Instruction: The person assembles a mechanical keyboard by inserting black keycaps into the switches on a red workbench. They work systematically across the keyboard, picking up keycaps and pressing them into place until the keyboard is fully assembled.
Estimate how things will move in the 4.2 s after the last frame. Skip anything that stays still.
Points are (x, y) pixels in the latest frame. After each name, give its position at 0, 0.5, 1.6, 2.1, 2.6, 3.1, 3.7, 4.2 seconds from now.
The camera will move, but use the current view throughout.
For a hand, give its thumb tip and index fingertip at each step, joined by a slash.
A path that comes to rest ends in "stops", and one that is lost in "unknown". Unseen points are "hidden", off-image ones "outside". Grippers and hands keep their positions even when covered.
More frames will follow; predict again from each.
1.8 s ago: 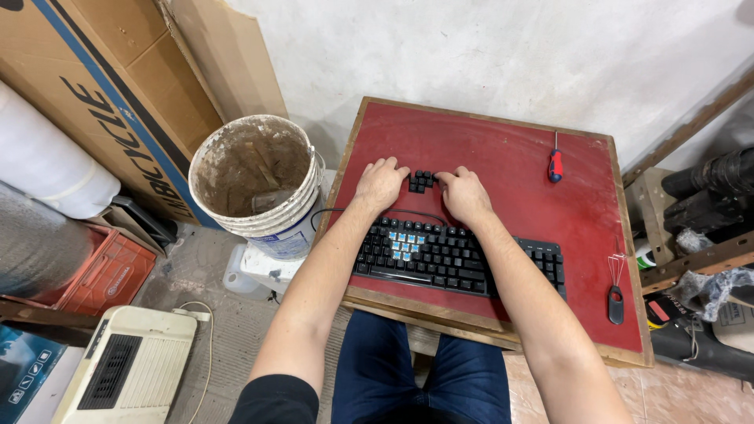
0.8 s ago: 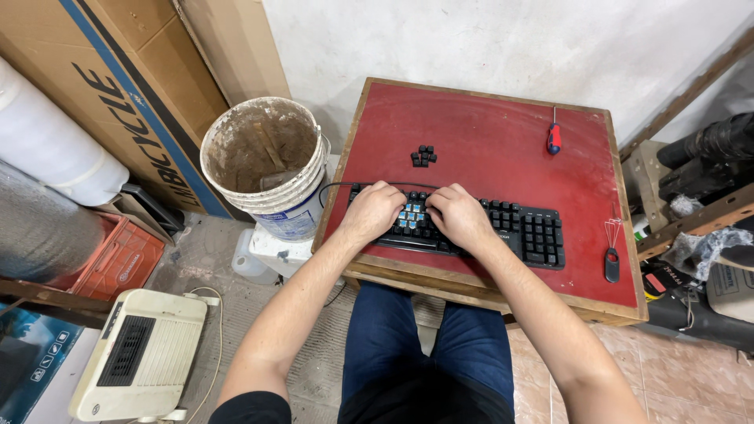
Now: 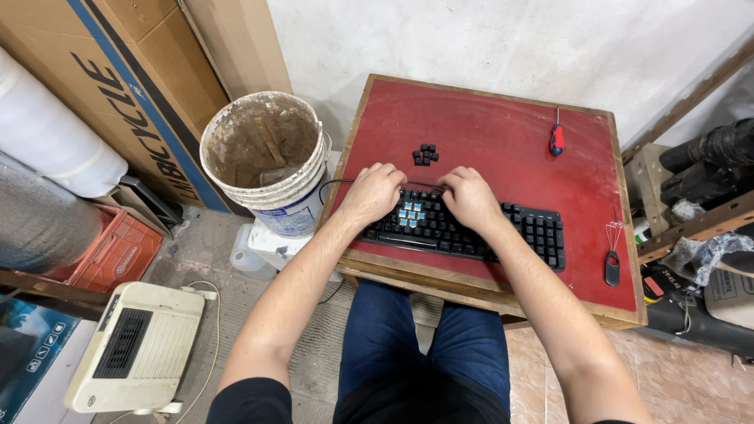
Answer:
black keycap: (435, 157) (436, 157) (421, 218) hidden hidden hidden hidden hidden
black keycap: (426, 163) (426, 163) (426, 163) (426, 163) (426, 160) (428, 173) (414, 221) (414, 221)
left hand: (398, 189)/(400, 186) (409, 160)/(414, 159) (402, 216)/(403, 213) (403, 206)/(402, 206) (415, 167)/(418, 159) (410, 172)/(411, 168) (400, 223)/(400, 219) (404, 219)/(406, 217)
right hand: (448, 191)/(440, 184) (451, 169)/(440, 160) (425, 219)/(424, 215) (438, 215)/(430, 214) (436, 170)/(429, 160) (431, 175)/(432, 170) (418, 222)/(416, 218) (425, 222)/(421, 220)

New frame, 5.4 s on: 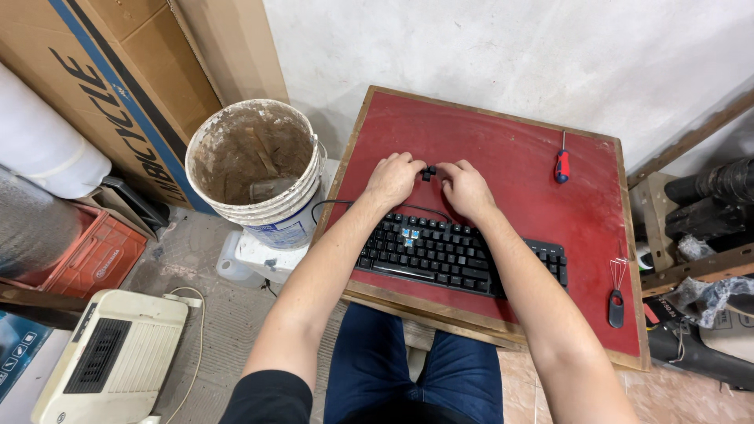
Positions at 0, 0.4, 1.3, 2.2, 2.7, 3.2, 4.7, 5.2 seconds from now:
black keycap: (432, 171) (440, 182) (416, 230) hidden hidden hidden hidden hidden
black keycap: (426, 177) (426, 177) (426, 177) (428, 183) (411, 241) hidden hidden hidden
left hand: (415, 178)/(421, 169) (408, 175)/(410, 170) (403, 229)/(403, 228) (402, 231)/(404, 226) (395, 227)/(402, 221) (394, 225)/(394, 206) (461, 258)/(458, 224) (369, 219)/(345, 204)
right hand: (445, 183)/(438, 168) (441, 188)/(444, 183) (427, 237)/(424, 235) (430, 193)/(430, 186) (417, 241)/(416, 236) (411, 235)/(409, 215) (467, 243)/(488, 218) (554, 252)/(562, 244)

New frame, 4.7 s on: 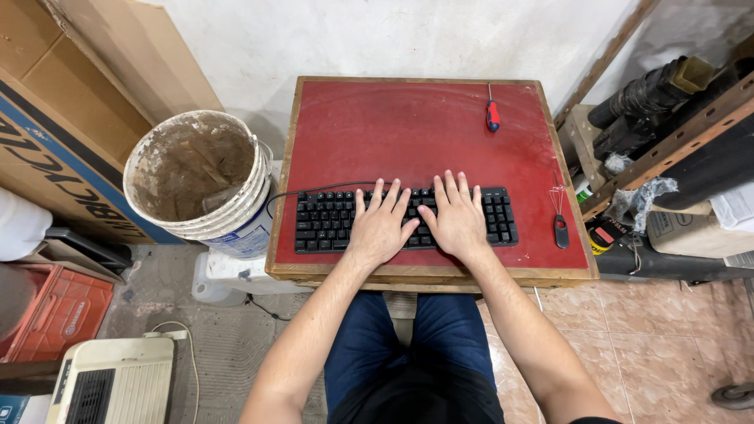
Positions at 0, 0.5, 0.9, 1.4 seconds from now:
black mechanical keyboard: (406, 219) (405, 220) (417, 201) (419, 185)
left hand: (417, 222)/(408, 191) (321, 205)/(296, 196) (325, 176)/(310, 175) (351, 172)/(353, 168)
right hand: (420, 206)/(435, 179) (500, 196)/(507, 188) (524, 174)/(519, 169) (505, 170)/(491, 164)

